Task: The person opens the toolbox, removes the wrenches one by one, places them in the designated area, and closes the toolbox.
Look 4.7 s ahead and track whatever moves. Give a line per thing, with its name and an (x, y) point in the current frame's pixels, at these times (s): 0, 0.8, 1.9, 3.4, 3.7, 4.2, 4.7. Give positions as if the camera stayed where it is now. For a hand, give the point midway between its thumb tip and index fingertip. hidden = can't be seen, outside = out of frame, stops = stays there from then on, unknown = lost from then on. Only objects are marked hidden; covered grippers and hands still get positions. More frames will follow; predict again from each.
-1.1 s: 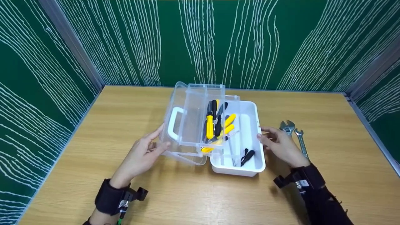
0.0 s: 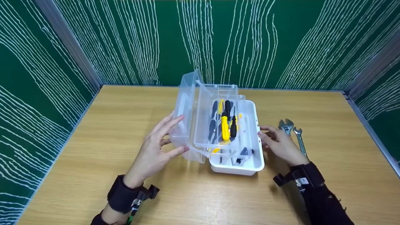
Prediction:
white plastic toolbox with clear lid: (226, 132) (231, 132) (233, 132) (234, 130) stops
left hand: (193, 131) (213, 128) (239, 133) (262, 143) (265, 144) (270, 148) (270, 152)

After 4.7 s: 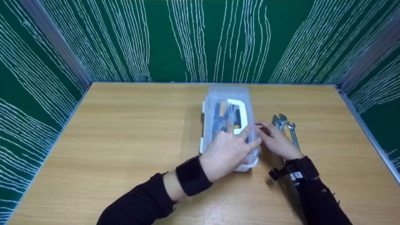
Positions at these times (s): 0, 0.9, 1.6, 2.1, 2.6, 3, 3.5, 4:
white plastic toolbox with clear lid: (229, 128) (230, 129) (221, 134) stops
left hand: (263, 147) (225, 118) (216, 125) (216, 125) unknown
right hand: (260, 125) (259, 124) (250, 129) (252, 129) (256, 122) (252, 125) (252, 127) (251, 128)

